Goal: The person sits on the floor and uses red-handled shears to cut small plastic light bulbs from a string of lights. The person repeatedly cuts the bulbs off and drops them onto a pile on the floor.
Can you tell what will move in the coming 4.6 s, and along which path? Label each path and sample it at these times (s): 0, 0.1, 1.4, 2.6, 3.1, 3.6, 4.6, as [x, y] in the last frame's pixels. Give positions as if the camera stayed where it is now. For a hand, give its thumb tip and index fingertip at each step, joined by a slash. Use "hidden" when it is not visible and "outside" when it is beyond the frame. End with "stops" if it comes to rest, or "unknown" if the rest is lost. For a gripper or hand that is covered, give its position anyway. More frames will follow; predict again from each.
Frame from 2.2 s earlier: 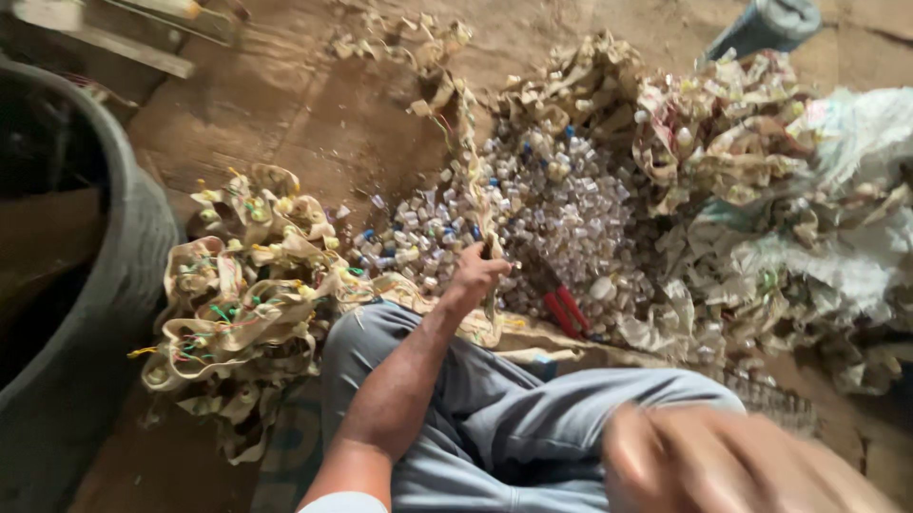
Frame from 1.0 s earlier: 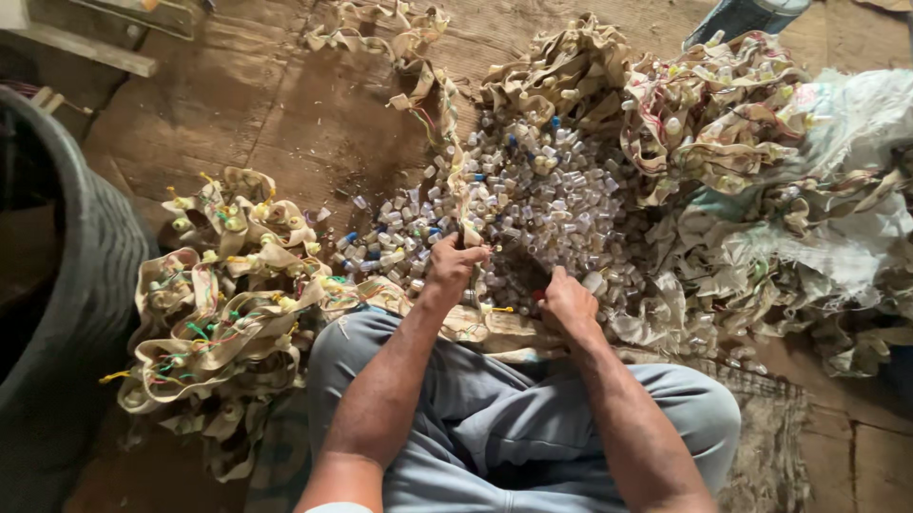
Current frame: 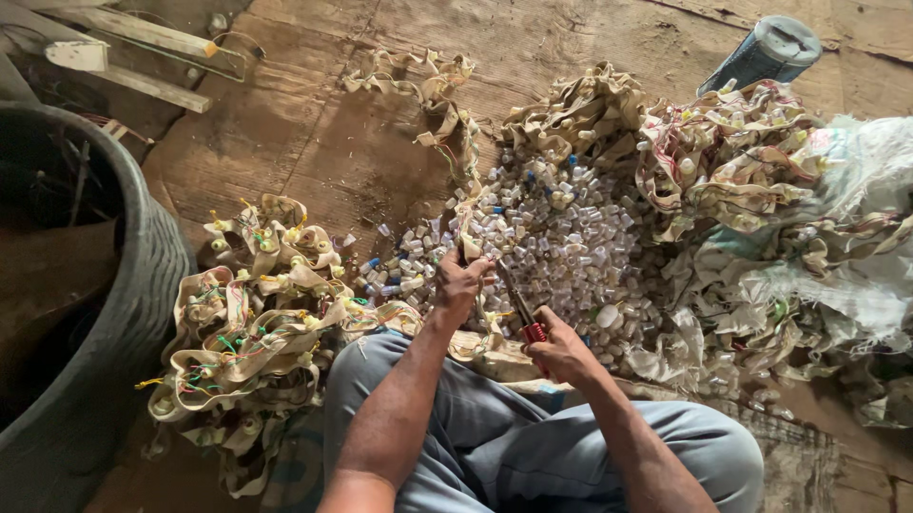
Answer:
red-handled shears: [526, 316] [526, 316] [524, 314] [551, 278] [529, 274] [551, 275] [523, 315]
beige fabric string of lights: [466, 221] [462, 221] [468, 223] [498, 241] [494, 247] [497, 245] [460, 237]
left hand: [485, 256]/[482, 253] [482, 255]/[481, 251] [489, 264]/[485, 259] [497, 291]/[508, 300] [513, 288]/[512, 296] [517, 288]/[514, 285] [480, 255]/[481, 256]
right hand: [527, 347]/[532, 332] [529, 348]/[531, 332] [522, 334]/[518, 321] [527, 294]/[538, 280] [520, 296]/[524, 275] [530, 286]/[540, 276] [527, 340]/[533, 333]

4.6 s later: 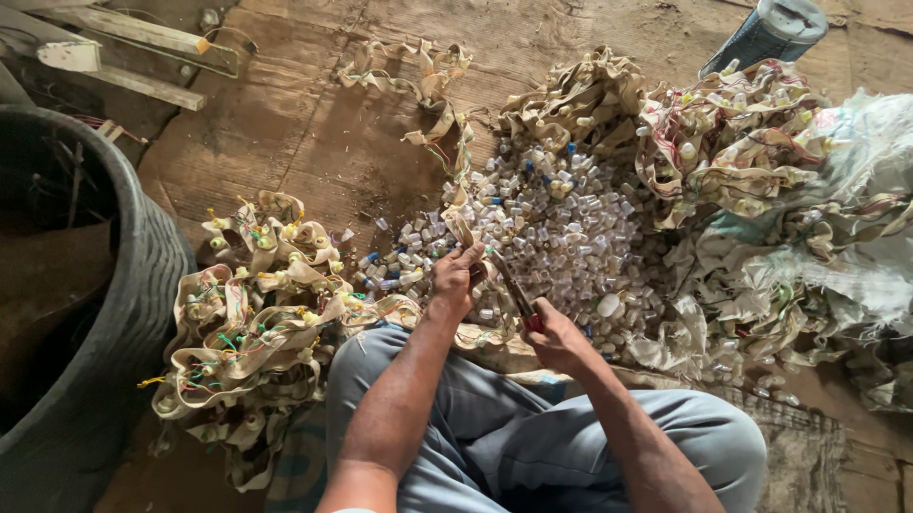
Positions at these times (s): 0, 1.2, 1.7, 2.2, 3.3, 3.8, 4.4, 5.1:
red-handled shears: [524, 305] [523, 303] [529, 292] [563, 271] [550, 259] [535, 284] [521, 303] [524, 305]
beige fabric string of lights: [459, 228] [475, 223] [465, 221] [500, 236] [502, 240] [485, 231] stops
left hand: [480, 245]/[481, 246] [490, 255]/[490, 248] [468, 259]/[475, 248] [516, 279]/[521, 294] [512, 280]/[497, 263] [477, 247]/[480, 248] [483, 249]/[471, 243] [491, 251]/[479, 243]
right hand: [528, 330]/[535, 323] [516, 319]/[523, 319] [515, 306]/[518, 314] [543, 283]/[540, 277] [530, 288]/[534, 263] [529, 304]/[524, 293] [521, 322]/[520, 293] [521, 322]/[515, 294]

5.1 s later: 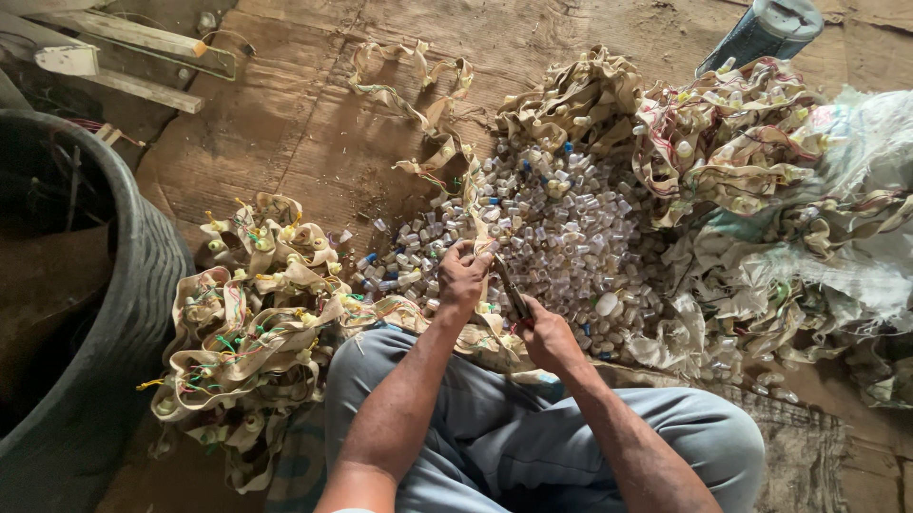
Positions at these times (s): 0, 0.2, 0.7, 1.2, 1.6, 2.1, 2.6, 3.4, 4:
red-handled shears: [519, 305] [519, 305] [521, 302] [544, 284] [533, 302] [542, 328] [542, 328] [542, 328] [537, 322]
beige fabric string of lights: [481, 235] [480, 235] [484, 234] [479, 236] [488, 240] [515, 261] [499, 259] [492, 261] [476, 254]
left hand: [490, 252]/[478, 244] [490, 255]/[480, 245] [486, 249]/[478, 241] [466, 261]/[472, 252] [491, 261]/[490, 262] [520, 291]/[524, 292] [500, 275]/[494, 269] [504, 278]/[501, 286] [498, 273]/[487, 270]
right hand: [520, 323]/[514, 295] [521, 325]/[514, 297] [517, 319]/[508, 320] [531, 294]/[532, 304] [523, 309]/[530, 314] [537, 280]/[530, 270] [517, 293]/[516, 285] [526, 292]/[521, 284] [537, 332]/[561, 313]

